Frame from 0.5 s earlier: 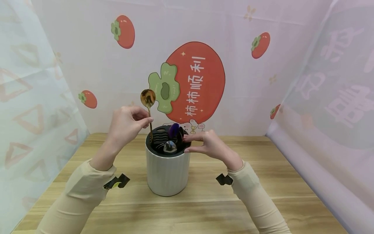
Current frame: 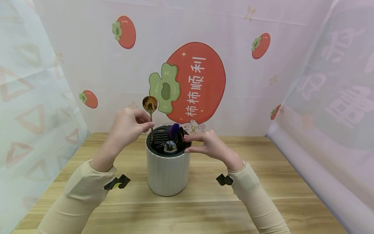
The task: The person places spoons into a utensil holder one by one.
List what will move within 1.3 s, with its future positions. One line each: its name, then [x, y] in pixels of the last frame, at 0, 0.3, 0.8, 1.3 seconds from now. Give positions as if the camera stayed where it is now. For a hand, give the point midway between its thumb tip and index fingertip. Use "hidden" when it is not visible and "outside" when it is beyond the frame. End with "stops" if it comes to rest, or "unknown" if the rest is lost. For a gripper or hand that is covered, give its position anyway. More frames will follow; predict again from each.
gold spoon: [151, 117] [152, 119] [152, 124] [153, 127]
left hand: [151, 126] [152, 128] [153, 132] [153, 137]

